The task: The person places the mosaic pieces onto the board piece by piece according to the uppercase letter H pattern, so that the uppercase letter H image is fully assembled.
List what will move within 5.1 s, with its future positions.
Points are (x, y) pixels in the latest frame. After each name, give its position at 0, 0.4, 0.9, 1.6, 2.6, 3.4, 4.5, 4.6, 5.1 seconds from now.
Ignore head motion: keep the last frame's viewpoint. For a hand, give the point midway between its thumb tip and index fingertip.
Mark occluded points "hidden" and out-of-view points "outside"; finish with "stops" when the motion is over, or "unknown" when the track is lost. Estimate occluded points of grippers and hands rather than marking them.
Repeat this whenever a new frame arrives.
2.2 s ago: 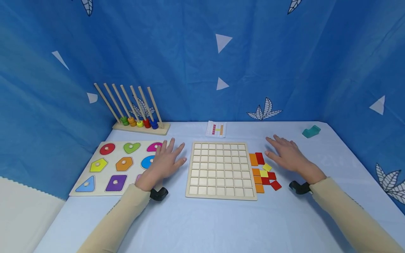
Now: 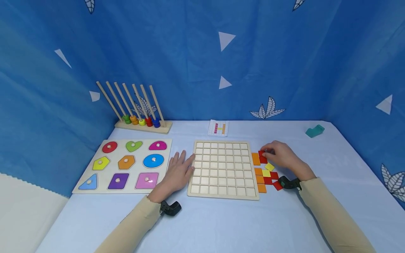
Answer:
red square mosaic tile: (262, 153) (262, 153) (263, 152) (264, 152) (256, 148) (243, 146) (244, 148) (242, 147) (228, 147)
right hand: (262, 154) (263, 154) (263, 154) (263, 154) (255, 151) (239, 150) (242, 152) (240, 151) (225, 152)

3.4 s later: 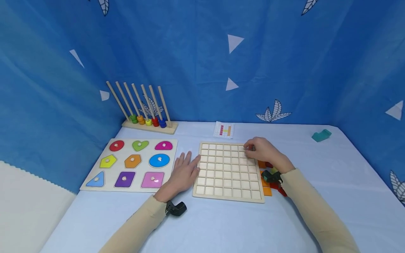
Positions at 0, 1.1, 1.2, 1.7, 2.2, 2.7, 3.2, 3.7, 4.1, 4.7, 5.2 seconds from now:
red square mosaic tile: (248, 148) (249, 150) (248, 149) (233, 149) (224, 150) (222, 150) stops
right hand: (245, 152) (247, 154) (245, 153) (230, 153) (221, 154) (219, 155) (217, 155) (217, 155) (217, 155) (229, 152) (258, 157)

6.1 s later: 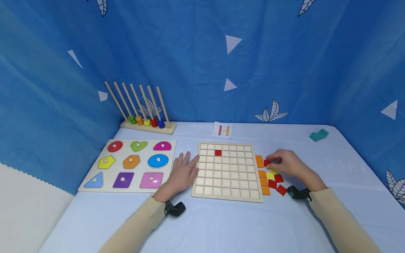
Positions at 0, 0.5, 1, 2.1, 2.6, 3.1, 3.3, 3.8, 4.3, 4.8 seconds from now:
red square mosaic tile: (267, 163) (268, 162) (269, 162) (269, 161) (265, 161) (256, 159) (250, 157) (237, 154) (227, 156) (221, 157)
right hand: (267, 165) (268, 165) (268, 166) (268, 164) (265, 164) (255, 162) (250, 161) (236, 158) (225, 158) (219, 159)

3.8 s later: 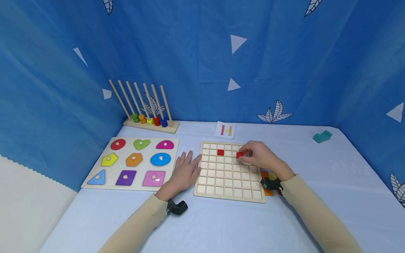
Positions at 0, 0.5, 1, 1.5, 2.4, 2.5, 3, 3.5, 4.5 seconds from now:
red square mosaic tile: (240, 155) (229, 156) (223, 157) (221, 157) stops
right hand: (239, 158) (228, 158) (222, 159) (220, 160) (220, 161) (220, 161) (221, 161) (228, 159) (271, 172)

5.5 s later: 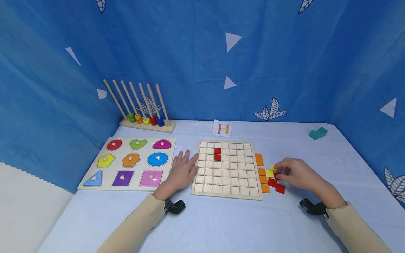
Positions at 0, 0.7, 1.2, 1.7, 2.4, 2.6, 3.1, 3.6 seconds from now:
red square mosaic tile: (278, 177) (277, 176) (279, 176) (279, 177) (280, 174) (276, 171) (258, 165) (241, 159)
right hand: (276, 176) (277, 181) (278, 181) (279, 181) (279, 179) (277, 176) (259, 169) (241, 163)

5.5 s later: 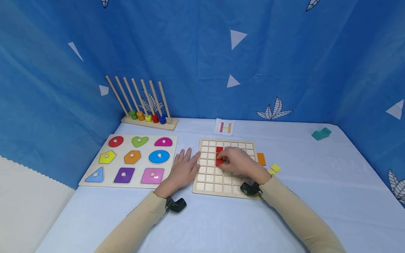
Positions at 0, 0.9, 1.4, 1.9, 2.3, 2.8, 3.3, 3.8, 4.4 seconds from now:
right hand: (219, 164) (219, 165) (220, 165) (235, 161) (254, 165) (270, 177) (280, 190) (281, 192) (284, 189)

